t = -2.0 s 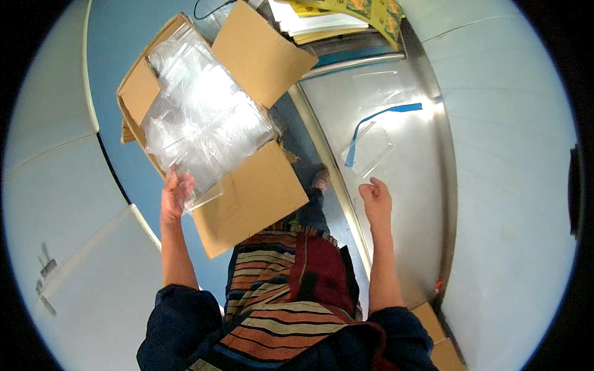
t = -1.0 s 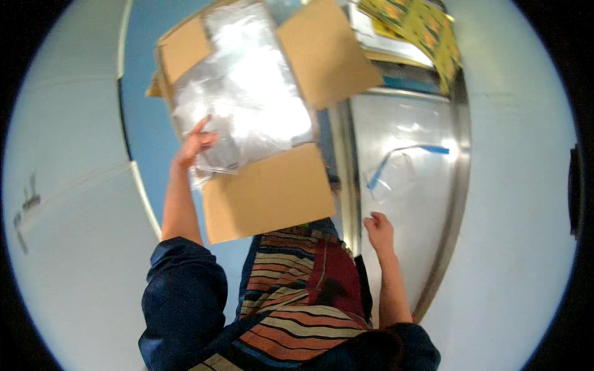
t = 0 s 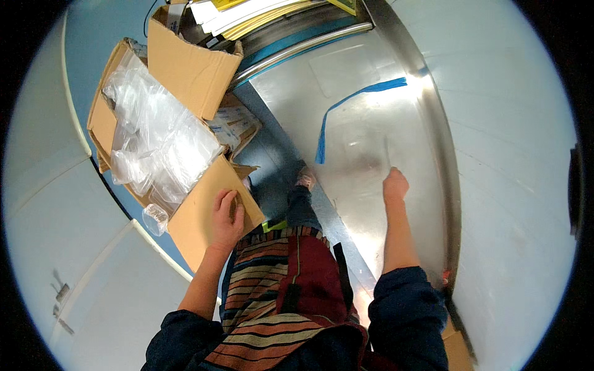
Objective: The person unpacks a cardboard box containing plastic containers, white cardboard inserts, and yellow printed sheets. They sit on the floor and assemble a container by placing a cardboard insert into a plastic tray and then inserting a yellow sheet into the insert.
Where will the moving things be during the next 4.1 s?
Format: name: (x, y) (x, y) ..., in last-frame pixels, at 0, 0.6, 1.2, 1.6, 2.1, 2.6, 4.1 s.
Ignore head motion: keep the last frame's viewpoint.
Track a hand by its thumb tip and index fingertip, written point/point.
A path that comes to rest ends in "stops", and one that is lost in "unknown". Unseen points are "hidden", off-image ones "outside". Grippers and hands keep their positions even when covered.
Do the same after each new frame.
clear rectangular plastic tray: (368, 156) (374, 167) stops
white notched cardboard insert with yellow back: (237, 13) (237, 13) (237, 13) (247, 5) (254, 8) (243, 5) (396, 247)
left hand: (241, 207)/(235, 193) (223, 97)/(212, 88) (234, 15)/(228, 10) (248, 15)/(240, 5) (246, 26)/(245, 10) (234, 33)/(237, 25) (398, 246)/(400, 236)
right hand: (391, 175)/(391, 175) (364, 198)/(365, 191) (321, 140)/(324, 134) (281, 65)/(284, 61) (303, 139)/(305, 133) (308, 157)/(312, 150) (411, 270)/(412, 267)

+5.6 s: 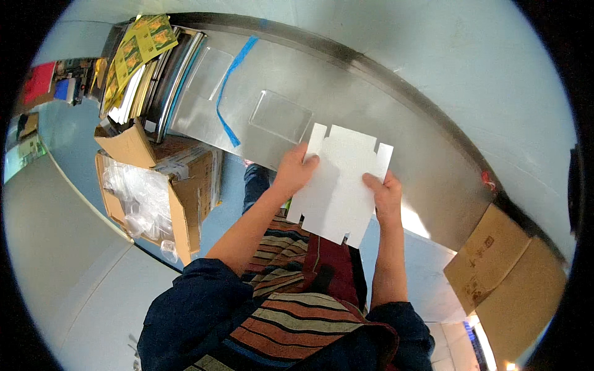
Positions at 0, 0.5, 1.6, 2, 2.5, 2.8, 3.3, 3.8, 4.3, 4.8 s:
white notched cardboard insert with yellow back: (340, 185) (316, 144) (337, 148) stops
left hand: (314, 156)/(312, 153) (286, 136)/(284, 133) (209, 221)/(208, 219) (203, 228)/(202, 226) (198, 222)/(198, 221) (197, 224)/(197, 221) (209, 253)/(204, 250) (233, 236)/(229, 237) (256, 218)/(257, 215) (210, 327)/(211, 327)
right hand: (370, 175)/(368, 166) (322, 257)/(324, 256) (282, 301)/(281, 302) (284, 287)/(286, 288) (271, 282)/(276, 282) (265, 286)/(271, 285) (331, 253)/(345, 254) (318, 251)/(323, 256) (329, 230)/(330, 232) (300, 326)/(300, 326)

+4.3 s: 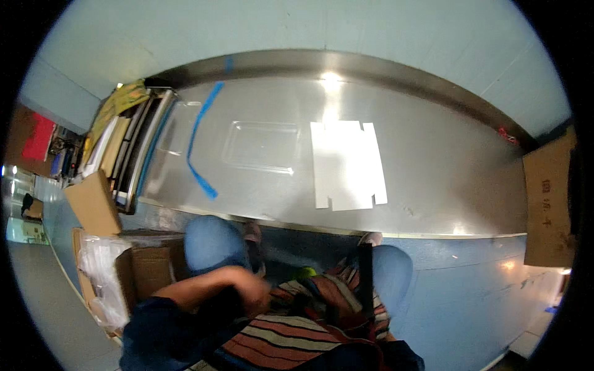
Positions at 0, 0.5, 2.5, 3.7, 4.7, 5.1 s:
white notched cardboard insert with yellow back: (348, 165) (348, 165) (348, 165) (379, 186) (371, 184) (368, 188)

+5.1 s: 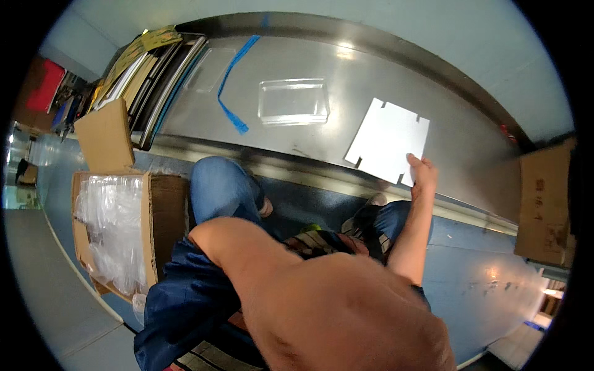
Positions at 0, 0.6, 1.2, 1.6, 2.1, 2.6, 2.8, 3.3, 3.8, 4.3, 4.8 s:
white notched cardboard insert with yellow back: (388, 142) (379, 125) (371, 146) (371, 146) (367, 141) (363, 146) (363, 146) (362, 145) (365, 151) (355, 164) (355, 167)
left hand: outside (333, 109)/(333, 104) (344, 135)/(338, 137) (370, 159)/(356, 133) (368, 160)/(362, 132) (358, 153)/(367, 139) (358, 141)/(370, 130) (357, 137)/(352, 115) (347, 131)/(349, 128) (354, 132)/(356, 134) (361, 124)/(359, 135)
right hand: (409, 155)/(410, 156) (404, 149)/(403, 145) (386, 154)/(389, 158) (383, 155)/(388, 160) (370, 154)/(380, 151) (368, 152)/(379, 150) (367, 144)/(378, 138) (373, 141)/(389, 132) (390, 143)/(392, 136) (384, 134)/(384, 128) (381, 135)/(381, 136)

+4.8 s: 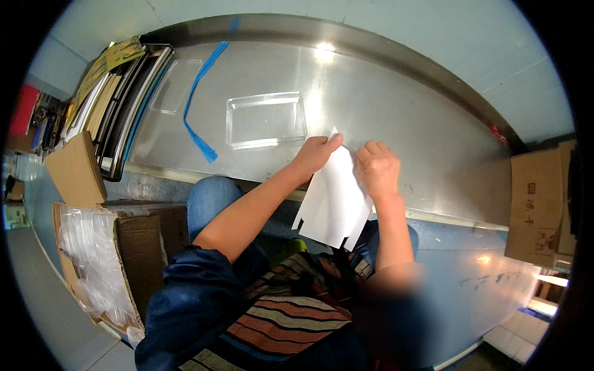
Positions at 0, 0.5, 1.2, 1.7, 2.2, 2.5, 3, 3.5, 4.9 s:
white notched cardboard insert with yellow back: (334, 193) (336, 159) (336, 169) (321, 152) (268, 108) (271, 114) (267, 114) (273, 119) (273, 123)
left hand: (341, 145)/(339, 154) (304, 118)/(308, 119) (288, 157)/(285, 157) (271, 140)/(274, 135) (233, 104)/(234, 116) (239, 106)/(237, 121) (230, 109)/(227, 120) (232, 118)/(236, 122) (245, 130)/(247, 114)
right hand: (363, 157)/(364, 159) (375, 199)/(388, 182) (380, 186)/(387, 181) (373, 158)/(367, 154) (310, 96)/(312, 98) (310, 108)/(313, 117) (306, 109)/(307, 115) (310, 116)/(314, 122) (280, 134)/(280, 111)

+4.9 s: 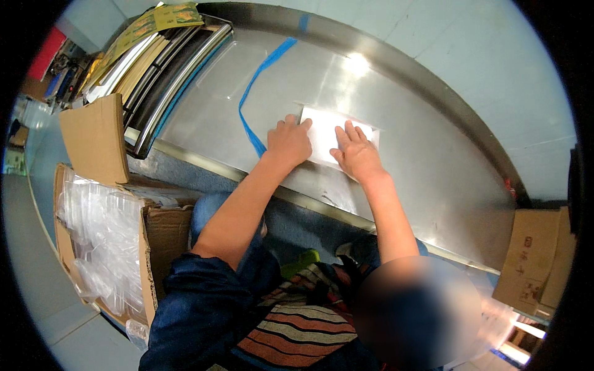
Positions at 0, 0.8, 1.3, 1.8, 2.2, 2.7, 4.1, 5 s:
white notched cardboard insert with yellow back: (332, 138) (330, 141) (333, 143) (335, 140) (334, 141) (333, 143) (329, 153) (333, 152)
left hand: (303, 138)/(307, 121) (305, 115)/(301, 111) (297, 111)/(292, 103) (298, 112)/(292, 111) (300, 111)/(299, 108) (298, 116)/(303, 109) (309, 119)/(311, 122) (297, 124)/(296, 123)
right hand: (336, 150)/(341, 127) (371, 135)/(370, 127) (374, 131)/(380, 132) (375, 135)/(387, 125) (376, 137)/(382, 123) (377, 139)/(379, 128) (367, 142)/(365, 140) (351, 142)/(351, 137)

